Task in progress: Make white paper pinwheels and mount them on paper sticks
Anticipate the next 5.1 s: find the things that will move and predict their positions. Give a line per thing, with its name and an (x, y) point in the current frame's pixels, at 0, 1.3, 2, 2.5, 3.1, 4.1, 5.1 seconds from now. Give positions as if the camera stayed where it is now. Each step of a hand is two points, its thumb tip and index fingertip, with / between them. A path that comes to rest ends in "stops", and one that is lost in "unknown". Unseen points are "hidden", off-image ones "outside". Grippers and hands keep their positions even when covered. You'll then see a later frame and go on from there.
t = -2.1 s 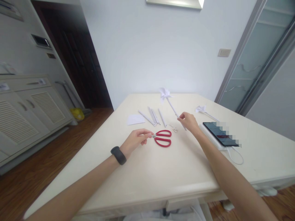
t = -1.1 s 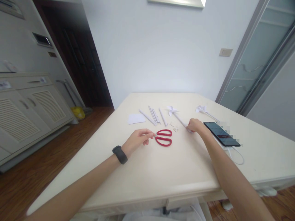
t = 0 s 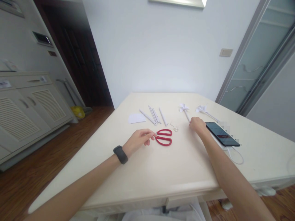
left hand: (154, 133)/(157, 137) (154, 138)/(158, 139) (136, 127)/(133, 120) (133, 127)/(133, 126) (132, 128)/(132, 128) (130, 126)/(131, 127) (131, 129)/(131, 130)
right hand: (193, 124)/(191, 123) (183, 123)/(183, 122) (179, 122)/(177, 123) stops

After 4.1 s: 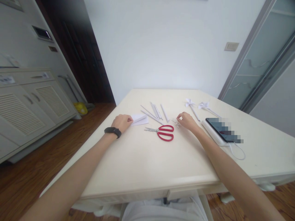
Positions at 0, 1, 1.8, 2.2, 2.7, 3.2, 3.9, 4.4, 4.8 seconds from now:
white square paper sheet: (139, 118) (138, 119) (139, 118) (139, 118) (136, 104) (161, 118) (162, 118) (160, 118) (160, 118)
left hand: (132, 121)/(132, 122) (132, 124)/(133, 125) (134, 123)/(133, 124) (132, 124)/(133, 124) (129, 112)/(129, 114) (150, 127)/(154, 126) (148, 119)/(150, 121) (152, 127)/(151, 129) (153, 129)/(152, 130)
right hand: (179, 119)/(178, 120) (180, 119)/(178, 120) (179, 119)/(177, 120) (178, 119)/(177, 120) (177, 117)/(175, 118) (164, 120)/(161, 120) (165, 120)/(163, 120) (167, 117)/(163, 118) (168, 114)/(162, 111)

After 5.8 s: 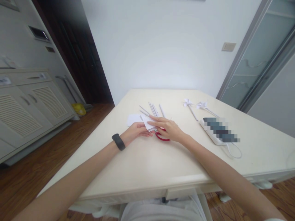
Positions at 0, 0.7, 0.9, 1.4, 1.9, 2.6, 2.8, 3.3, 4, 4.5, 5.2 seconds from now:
white square paper sheet: (149, 122) (148, 122) (148, 122) (149, 122) (151, 123) (155, 124) stops
left hand: (151, 127)/(155, 129) (149, 126)/(153, 127) (148, 125)/(151, 126) (146, 120)/(150, 125) (151, 128)/(153, 127) (152, 136)/(152, 132) (152, 136)/(152, 132) (152, 135)/(152, 132) stops
right hand: (158, 127)/(148, 123) (159, 128)/(148, 123) (159, 127)/(149, 122) (159, 127)/(148, 122) (155, 130)/(152, 117) (156, 129)/(156, 126) stops

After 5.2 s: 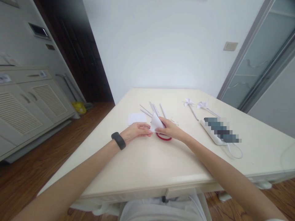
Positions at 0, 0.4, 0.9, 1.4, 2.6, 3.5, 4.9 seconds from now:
left hand: (152, 132)/(151, 129) (152, 131)/(152, 133) (152, 130)/(152, 132) (152, 129)/(151, 132) (151, 128)/(150, 131) (151, 127)/(149, 130) (149, 124)/(148, 128)
right hand: (157, 130)/(156, 127) (157, 130)/(155, 126) (158, 129)/(157, 126) (156, 127)/(156, 126) (159, 122)/(159, 126) (160, 121)/(161, 125) (161, 120)/(165, 126)

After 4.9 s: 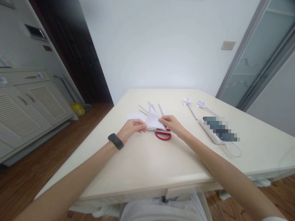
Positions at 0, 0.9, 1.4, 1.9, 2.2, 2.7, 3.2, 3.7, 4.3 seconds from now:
white square paper sheet: (154, 120) (152, 117) (150, 115) (150, 115) (150, 115) (158, 126) (159, 126) (160, 129) (160, 130)
left hand: (148, 125)/(147, 128) (147, 123)/(146, 126) (145, 121)/(144, 124) (144, 121)/(144, 124) (145, 121)/(144, 124) (150, 129)/(149, 131) (151, 129)/(149, 132) (151, 132)/(150, 134) (151, 135)/(150, 135)

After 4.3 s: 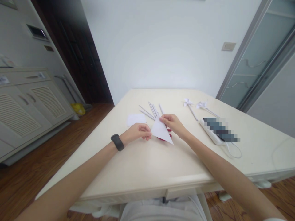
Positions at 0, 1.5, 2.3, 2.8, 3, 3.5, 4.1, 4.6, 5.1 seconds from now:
white square paper sheet: (160, 131) (160, 132) (143, 128) (144, 126) (149, 122) (152, 117) (157, 123) stops
left hand: (152, 135)/(150, 136) (152, 131)/(150, 133) (143, 120)/(142, 121) (143, 118)/(143, 119) (149, 124)/(150, 122) (150, 124)/(149, 129) (154, 131)/(154, 136) (153, 130)/(142, 138) (152, 130)/(147, 138)
right hand: (161, 119)/(162, 124) (166, 119)/(169, 124) (158, 130)/(162, 137) (156, 129)/(158, 137) (158, 125)/(160, 133) (162, 120)/(163, 128) (155, 131)/(159, 140) (156, 128)/(169, 133) (157, 127)/(169, 134)

